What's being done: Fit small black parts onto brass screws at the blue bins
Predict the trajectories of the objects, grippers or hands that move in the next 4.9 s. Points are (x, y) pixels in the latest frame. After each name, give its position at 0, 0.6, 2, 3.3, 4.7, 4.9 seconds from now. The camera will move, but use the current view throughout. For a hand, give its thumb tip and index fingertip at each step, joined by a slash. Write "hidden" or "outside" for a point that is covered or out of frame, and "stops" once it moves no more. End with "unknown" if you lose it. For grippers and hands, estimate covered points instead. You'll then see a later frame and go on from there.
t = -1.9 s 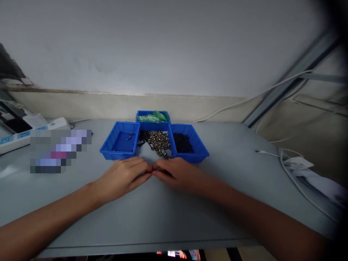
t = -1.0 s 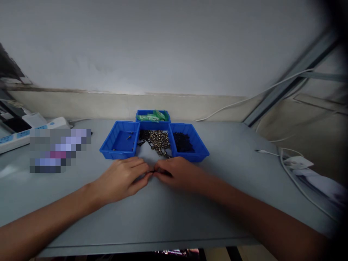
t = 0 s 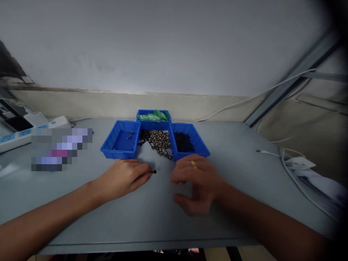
right hand: (168, 191)/(166, 183) (155, 175)/(156, 174) (154, 181)/(158, 181) (159, 172)/(160, 172) (159, 171)/(162, 173) (160, 169)/(156, 165)

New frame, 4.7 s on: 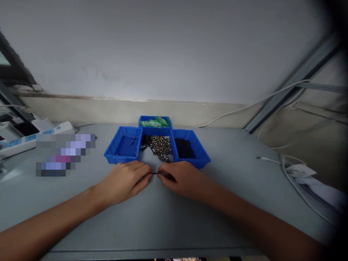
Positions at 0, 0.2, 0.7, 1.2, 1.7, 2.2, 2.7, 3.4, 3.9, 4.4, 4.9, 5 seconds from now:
small brass screw: hidden hidden hidden hidden hidden (160, 159) (156, 165) (156, 166) (160, 162) hidden hidden hidden
left hand: (151, 177)/(147, 180) (150, 174)/(145, 179) (150, 175)/(146, 179) (149, 177)/(150, 174) (148, 177)/(144, 180) (148, 177)/(145, 179) (148, 178)/(147, 177) (151, 178)/(157, 169) (153, 177)/(159, 166) (151, 179)/(149, 179) (151, 180)/(146, 183) (150, 180)/(146, 183)
right hand: (161, 177)/(164, 179) (162, 175)/(159, 171) (167, 178)/(159, 182) (195, 147)/(179, 141) (163, 175)/(158, 168) (165, 175)/(161, 171) (164, 173)/(157, 168) (147, 148)/(145, 150) (149, 149)/(146, 150) (160, 177)/(159, 176) (159, 177)/(159, 176) (159, 177)/(158, 173)

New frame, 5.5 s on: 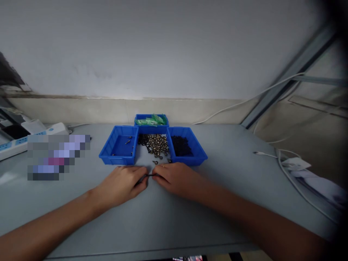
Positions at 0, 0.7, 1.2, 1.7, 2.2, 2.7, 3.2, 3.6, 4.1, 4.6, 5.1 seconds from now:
left hand: (146, 179)/(142, 182) (149, 181)/(146, 182) (148, 182)/(147, 183) (148, 180)/(142, 183) (149, 183)/(146, 185) (147, 181)/(143, 184) (147, 181)/(143, 184) (147, 181)/(141, 185) (150, 182)/(149, 181) (148, 177)/(152, 178) (150, 183)/(146, 184)
right hand: (156, 178)/(159, 178) (156, 178)/(159, 181) (155, 182)/(158, 182) (156, 178)/(159, 180) (155, 182)/(159, 184) (155, 189)/(153, 187) (156, 181)/(158, 179) (156, 182)/(160, 181) (155, 180)/(156, 184) (154, 177)/(157, 181) (154, 181)/(157, 183)

